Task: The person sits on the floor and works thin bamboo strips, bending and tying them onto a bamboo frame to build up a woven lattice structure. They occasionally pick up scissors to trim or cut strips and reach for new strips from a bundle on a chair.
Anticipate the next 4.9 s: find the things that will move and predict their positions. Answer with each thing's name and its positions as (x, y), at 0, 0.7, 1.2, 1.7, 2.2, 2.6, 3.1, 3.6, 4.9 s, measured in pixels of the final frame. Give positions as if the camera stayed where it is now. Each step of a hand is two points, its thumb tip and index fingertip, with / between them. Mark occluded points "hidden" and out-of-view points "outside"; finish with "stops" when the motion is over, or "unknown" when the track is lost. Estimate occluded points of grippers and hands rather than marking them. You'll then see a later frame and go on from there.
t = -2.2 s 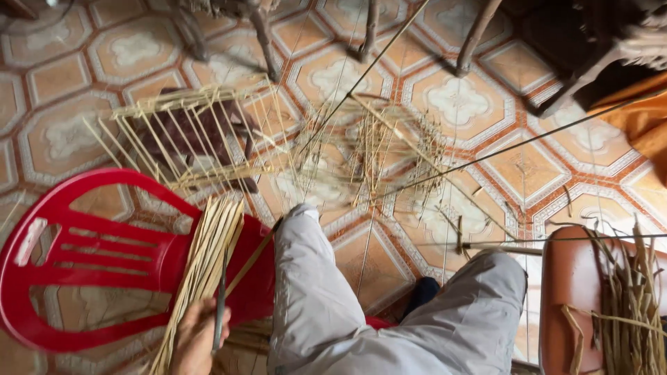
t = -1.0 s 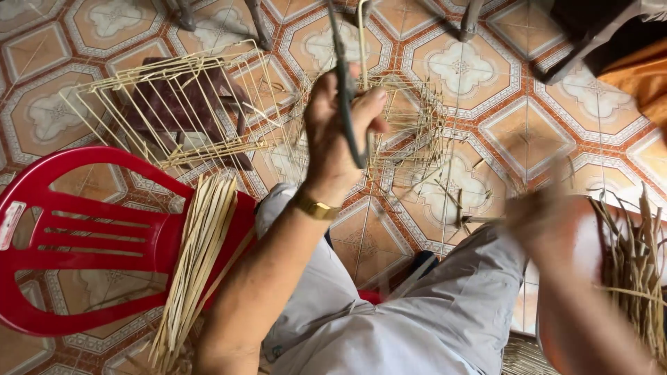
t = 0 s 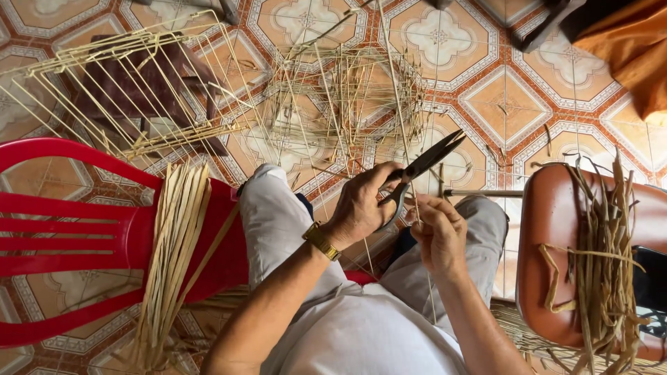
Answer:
black-handled scissors: (407, 174) (361, 219) (385, 210) (253, 206) (215, 262) (204, 240) (214, 253) stops
narrow wire frame with square tabs: (396, 172) (405, 183) (402, 180) (408, 176) (403, 149) (387, 157) (362, 171) (346, 155) (350, 172)
left hand: (396, 194)/(401, 165) (361, 236)/(353, 210) (376, 224)/(377, 199) (280, 217)/(259, 204) (217, 274)/(209, 263) (220, 252)/(222, 248) (339, 97)/(350, 103) (372, 216)/(380, 219) (372, 240)/(373, 241)
right hand: (418, 208)/(414, 198) (428, 196)/(423, 199) (423, 196)/(419, 201) (427, 184)/(430, 191) (404, 180)/(412, 198) (394, 201)/(398, 215) (382, 221)/(386, 221) (558, 287)/(572, 284) (616, 335)/(612, 341)

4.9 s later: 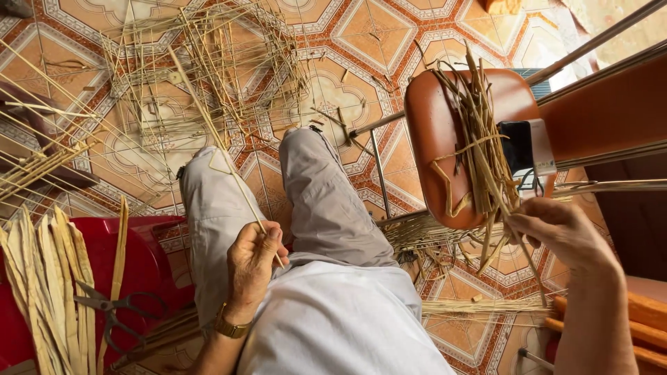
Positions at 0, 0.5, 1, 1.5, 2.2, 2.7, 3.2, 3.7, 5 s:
narrow wire frame with square tabs: (229, 167) (290, 181) (274, 173) (288, 171) (279, 171) (285, 171) (284, 176) (265, 178) (282, 169)
flat dried fiber strip: (526, 250) (358, 204) (264, 200) (107, 193) (191, 224) (284, 206) (251, 173) (257, 173) (248, 188)
left hand: (276, 230)/(281, 229) (303, 227)/(295, 211) (251, 194)/(262, 194) (24, 160)/(41, 153) (65, 186)/(71, 177) (275, 214)/(275, 208) (245, 185)/(250, 184) (252, 181)/(260, 179) (233, 205)/(231, 208)
right hand: (509, 219)/(508, 225) (369, 200)/(361, 209) (300, 216)/(295, 225) (329, 261)/(324, 270) (290, 249)/(288, 258) (294, 199)/(290, 192) (268, 167)/(260, 171) (261, 184)/(258, 174) (275, 158)/(275, 165)

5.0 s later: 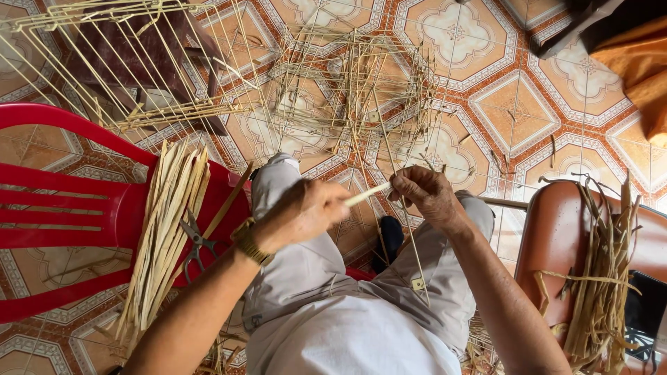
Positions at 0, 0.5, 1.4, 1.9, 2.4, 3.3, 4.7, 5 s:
narrow wire frame with square tabs: (399, 193) (407, 193) (408, 196) (412, 195) (407, 198) (401, 208) (438, 194) (416, 214)
flat dried fiber strip: (363, 195) (375, 245) (389, 181) (395, 192) (353, 173) (356, 151) (422, 200) (410, 190)
left hand: (346, 204)/(341, 205) (364, 262)/(383, 268) (404, 203)/(402, 196) (397, 195)/(396, 174) (306, 150)/(308, 154) (398, 187)/(398, 188) (424, 211)/(422, 175) (381, 200)/(378, 176)
right hand: (398, 180)/(391, 186) (404, 175)/(400, 183) (408, 180)/(404, 185) (415, 178)/(410, 184) (416, 179)/(408, 186) (426, 194)/(418, 197) (420, 217)/(417, 195) (419, 212)/(421, 205)

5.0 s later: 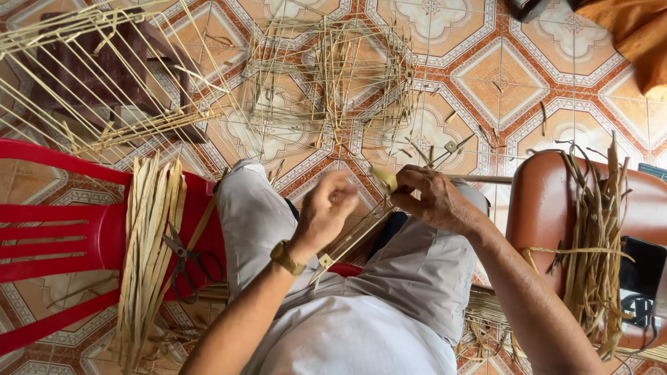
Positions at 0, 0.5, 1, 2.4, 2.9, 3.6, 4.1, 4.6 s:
narrow wire frame with square tabs: (391, 206) (394, 212) (393, 217) (367, 185) (365, 191) stops
flat dried fiber strip: (384, 182) (392, 184) (349, 186) (354, 159) (362, 168) (358, 167) (366, 173) (350, 178)
left hand: (356, 196)/(351, 171) (391, 205)/(391, 206) (321, 186)/(310, 183) (357, 176)/(355, 150) (366, 185)/(357, 156) (360, 184)/(352, 159) (347, 188)/(340, 162) (323, 155)/(314, 162)
right hand: (395, 204)/(396, 196) (395, 206)/(397, 196) (406, 206)/(395, 198) (379, 183)/(371, 178) (369, 182)/(364, 176) stops

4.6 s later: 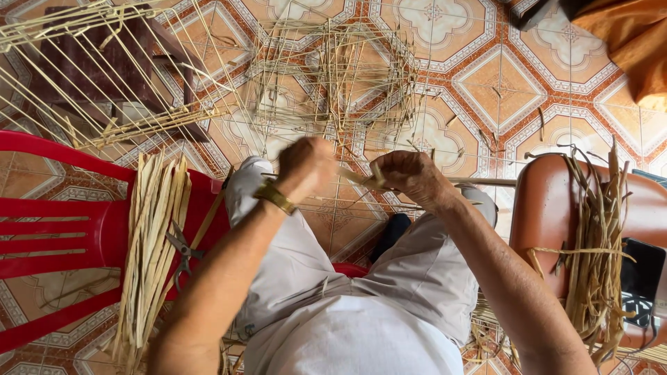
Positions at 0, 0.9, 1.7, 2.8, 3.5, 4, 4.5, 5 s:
flat dried fiber strip: (360, 177) (332, 188) (378, 196) (348, 173) (355, 178) (353, 174) (327, 176) (344, 189)
left hand: (333, 154)/(323, 161) (320, 221)/(339, 212) (355, 196)/(364, 212) (355, 177)/(351, 183) (330, 170)/(334, 163) (338, 163)/(334, 162) (282, 167)/(280, 170) (316, 195)/(296, 220)

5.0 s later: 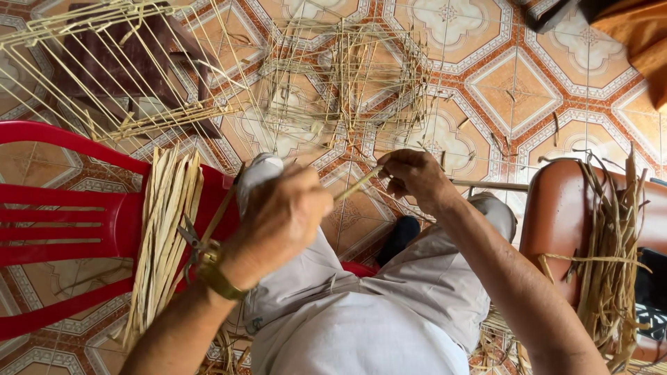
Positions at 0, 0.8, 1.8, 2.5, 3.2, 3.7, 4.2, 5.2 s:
narrow wire frame with square tabs: (384, 182) (376, 167) (379, 169) (376, 168) (369, 176) (369, 177) (390, 173) (396, 165)
flat dried fiber strip: (354, 186) (364, 172) (368, 149) (374, 168) (386, 194) (388, 196) (399, 198) (396, 186)
left hand: (328, 191)/(307, 215) (354, 188)/(347, 196) (365, 145)/(359, 137) (375, 177)/(374, 173) (391, 211)/(394, 213) (386, 212)/(387, 213) (401, 217)/(400, 215) (392, 206)/(395, 207)
right hand: (388, 168)/(379, 169) (377, 166)/(379, 153) (377, 157)/(377, 155) (385, 156)/(381, 154) (370, 168)/(376, 164) (374, 170)/(375, 175) (392, 179)/(394, 186) (410, 173)/(403, 169)

